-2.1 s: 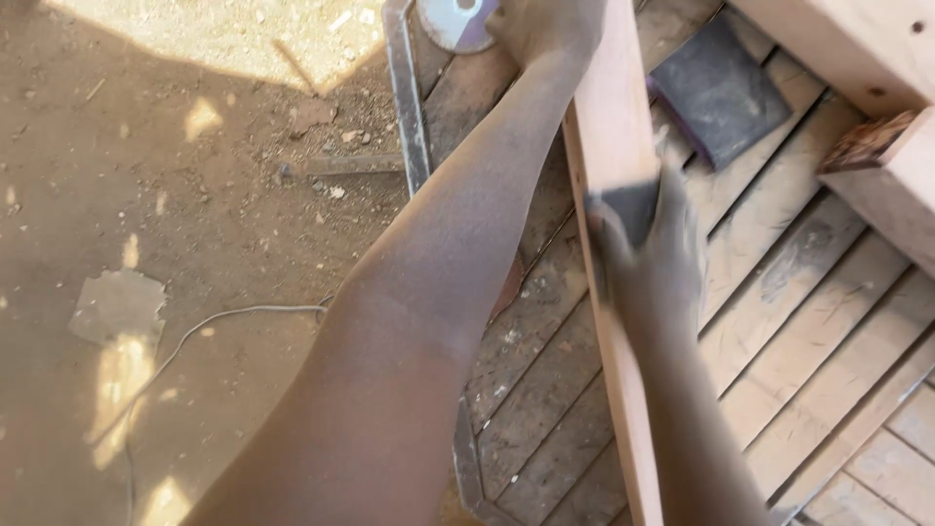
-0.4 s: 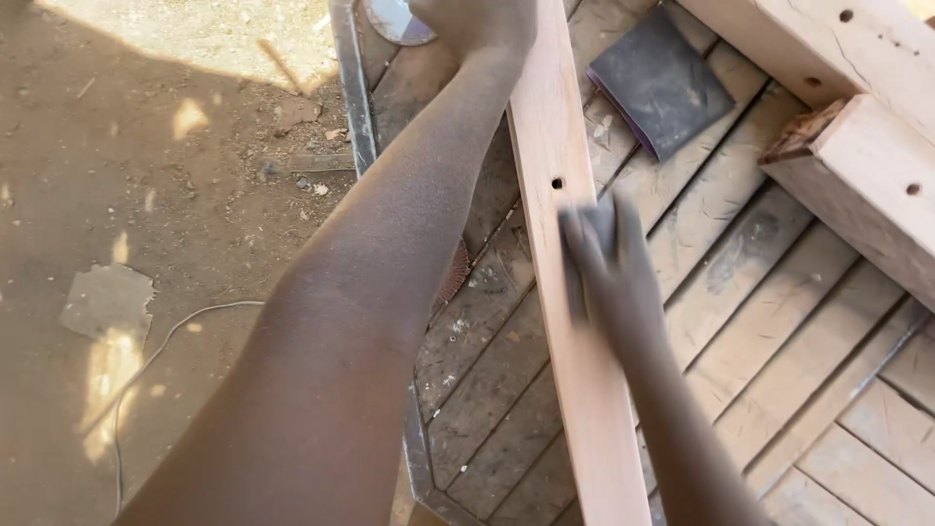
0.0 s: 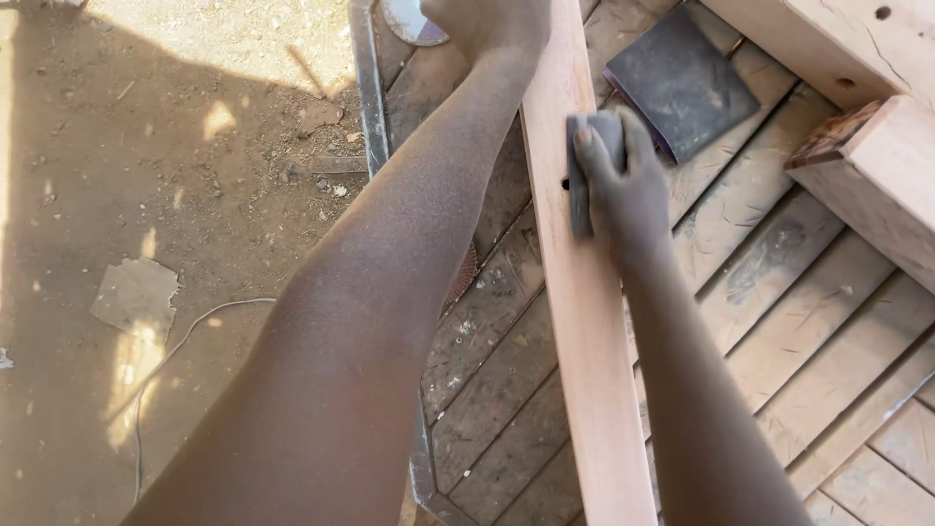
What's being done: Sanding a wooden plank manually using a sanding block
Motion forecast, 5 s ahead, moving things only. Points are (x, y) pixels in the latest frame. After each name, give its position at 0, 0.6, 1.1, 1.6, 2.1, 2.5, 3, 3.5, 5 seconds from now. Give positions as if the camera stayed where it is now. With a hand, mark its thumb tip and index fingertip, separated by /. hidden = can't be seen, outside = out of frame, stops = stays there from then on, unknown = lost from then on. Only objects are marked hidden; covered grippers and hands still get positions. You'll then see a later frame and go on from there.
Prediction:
long wooden plank with drilled holes: hidden (582, 269) (563, 193) (538, 145) (519, 134) (511, 148) (520, 173) (533, 209) (515, 187)
dark gray sanding block: (596, 172) (600, 255) (575, 139) (544, 96) (541, 177) (528, 89) (543, 142) (534, 78) (503, 95)
right hand: (582, 133)/(610, 109) (584, 213)/(612, 191) (555, 104)/(597, 79) (515, 46)/(557, 32) (514, 112)/(563, 102) (500, 18)/(547, 24) (526, 95)/(554, 101) (512, 36)/(537, 46) (464, 36)/(544, 2)

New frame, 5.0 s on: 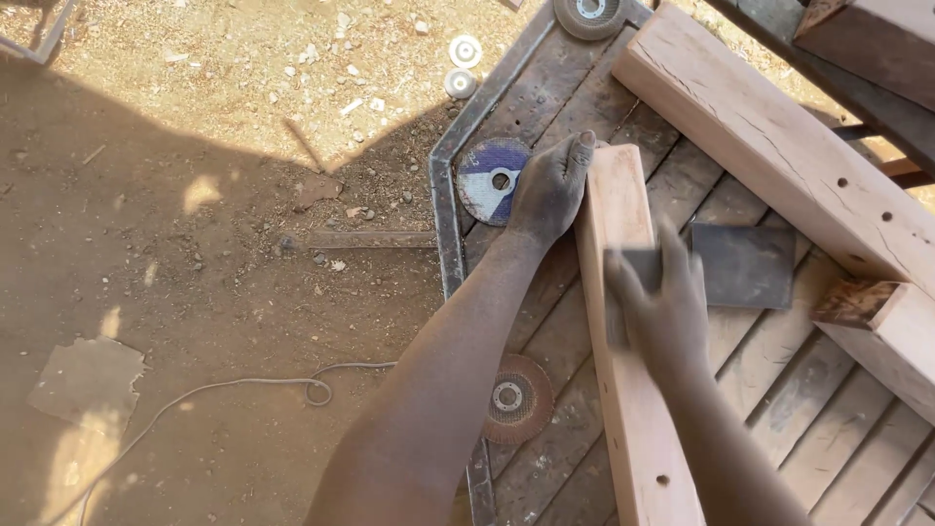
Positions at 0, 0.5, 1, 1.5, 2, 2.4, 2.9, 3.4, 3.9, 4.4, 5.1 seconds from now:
long wooden plank with drilled holes: (636, 365) (638, 362) (651, 375) (644, 359) (641, 364) (631, 355) (650, 387) (654, 422) (660, 481) (648, 485) (663, 428)
dark gray sanding block: (634, 295) (655, 368) (659, 314) (646, 244) (651, 293) (625, 255) (664, 498) (635, 269) outside (646, 350) (686, 492)
left hand: (589, 130)/(597, 149) (618, 149)/(605, 168) (621, 140)/(592, 165) (600, 123)/(603, 149) (596, 123)/(609, 146) (593, 121)/(603, 144) (618, 136)/(607, 163) (616, 160)/(608, 158) (583, 305)/(586, 271) (590, 302)/(591, 275) (592, 302)/(593, 274)
right hand: (607, 250)/(661, 214) (632, 318)/(672, 283) (643, 271)/(676, 236) (624, 210)/(657, 183) (617, 247)/(655, 221) (602, 214)/(648, 183) (643, 459)/(704, 411) (619, 240)/(663, 199) outside (647, 335)/(685, 309) (679, 458)/(722, 414)

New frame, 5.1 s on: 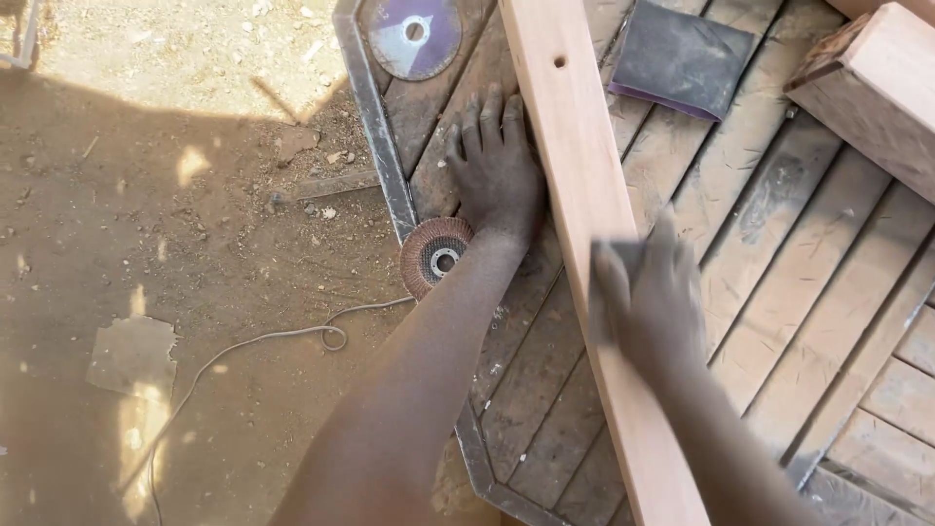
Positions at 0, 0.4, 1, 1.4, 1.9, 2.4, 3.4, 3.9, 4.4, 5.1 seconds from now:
long wooden plank with drilled holes: (615, 256) (603, 234) (585, 200) (578, 155) (570, 152) (599, 215) (606, 219) (608, 229) (590, 199) (583, 162)
dark gray sanding block: (621, 289) (633, 325) (583, 96) (595, 200) (541, 108) (624, 300) (619, 244) (603, 156) (580, 95) (577, 106)
left hand: (519, 132)/(514, 99) (520, 135)/(513, 100) (512, 132)/(510, 99) (517, 124)/(504, 91) (510, 137)/(505, 106) (517, 131)/(506, 98) (521, 134)/(510, 97) (521, 133)/(511, 100) (524, 132)/(513, 99) (532, 152)/(526, 104)
right hand: (600, 245)/(659, 207) (603, 282)/(667, 240) (555, 66)/(594, 33) (562, 169)/(609, 126) (494, 88)/(579, 1) (592, 262)/(642, 209) (570, 225)/(635, 149) (570, 130)/(642, 76) (550, 68)/(616, 25) (541, 67)/(615, 18)

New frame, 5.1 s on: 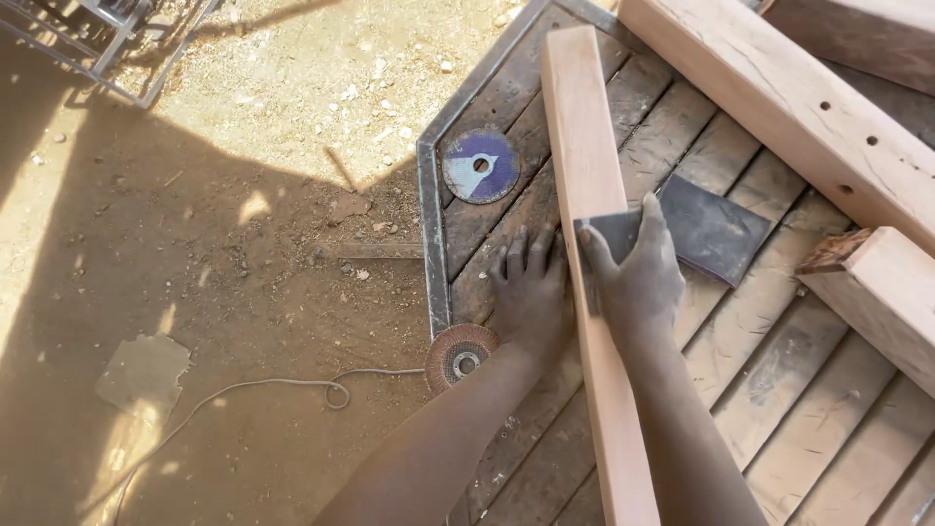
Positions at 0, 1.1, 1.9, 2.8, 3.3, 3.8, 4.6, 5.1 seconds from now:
long wooden plank with drilled holes: (609, 300) (620, 379) (616, 343) (606, 295) (619, 313) (638, 365) (634, 343) (629, 326)
dark gray sanding block: (611, 260) (610, 276) (622, 246) (603, 198) (647, 373) (659, 371) (645, 292) (652, 335)
left hand: (565, 281)/(566, 243) (608, 127)/(594, 159) (579, 124)/(570, 156) (576, 115)/(565, 149) (595, 131)/(575, 150) stops
right hand: (585, 227)/(649, 198) (584, 238)/(645, 230) (604, 203)/(651, 198) (589, 157)/(631, 148) (639, 326)/(662, 310) (636, 317)/(667, 300) (624, 244)/(652, 246) (625, 283)/(655, 282)

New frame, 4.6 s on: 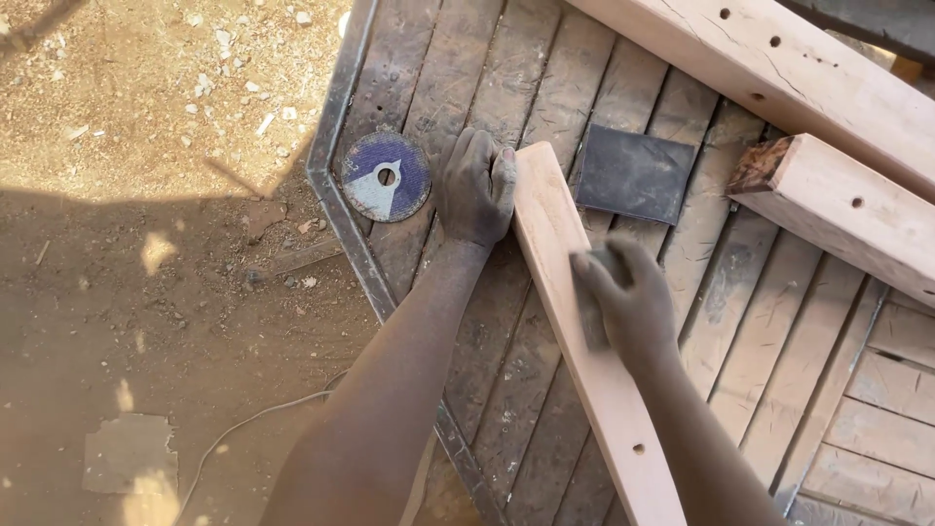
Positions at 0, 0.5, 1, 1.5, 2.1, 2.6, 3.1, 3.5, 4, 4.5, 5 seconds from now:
long wooden plank with drilled holes: (605, 358) (597, 345) (611, 375) (631, 420) (670, 516) (670, 524) outside outside outside (631, 439) (638, 476)
dark gray sanding block: (602, 297) (619, 343) (636, 375) (604, 290) outside outside outside outside outside outside outside
left hand: (516, 146)/(496, 166) (513, 145)/(493, 162) (511, 149)/(494, 167) (512, 159)/(500, 183) (643, 333)/(611, 301) (602, 340)/(608, 348) (633, 353)/(624, 332) (668, 393)/(627, 369) (669, 403)/(640, 380) (634, 306)/(573, 279) (628, 330)/(590, 306)
right hand: (570, 258)/(597, 238) (582, 302)/(609, 278) (613, 351)/(628, 318) (591, 271)/(605, 241) outside outside outside outside outside outside outside

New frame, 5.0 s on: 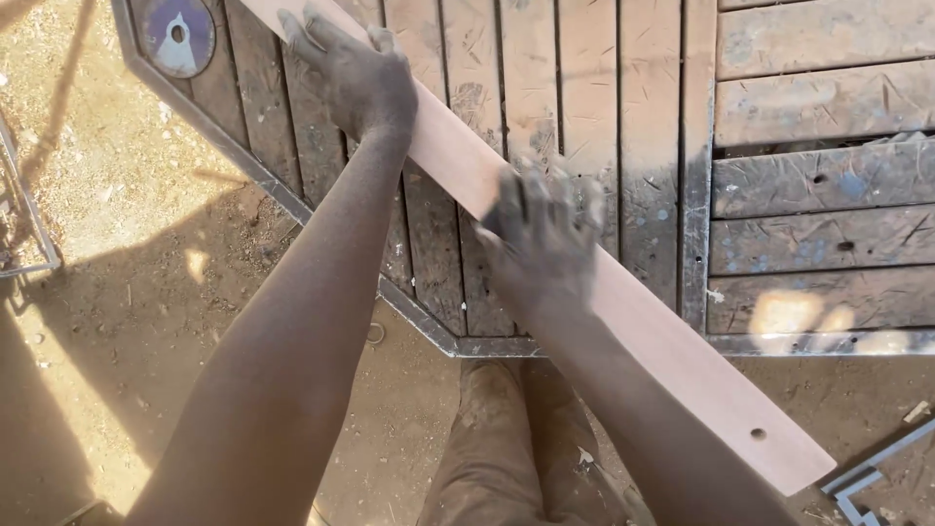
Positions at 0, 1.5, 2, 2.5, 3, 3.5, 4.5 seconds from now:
long wooden plank with drilled holes: (504, 205) (491, 189) (452, 188) (442, 220) (464, 211) (454, 216) (494, 307)
dark gray sanding block: (523, 234) (460, 173) (644, 340) (741, 421) (547, 352) (595, 424) (624, 462)
left hand: (369, 28)/(306, 14) (364, 24)/(301, 6) (330, 53)/(259, 28) (336, 136)/(300, 152) (345, 42)/(300, 58) (446, 217)/(410, 222) (493, 274)/(442, 283)
right hand: (476, 232)/(506, 166) (415, 179)/(449, 108) (618, 341)/(680, 272) (706, 395)/(787, 380) (525, 336)/(574, 290) (570, 409)/(596, 359) (603, 436)/(614, 404)

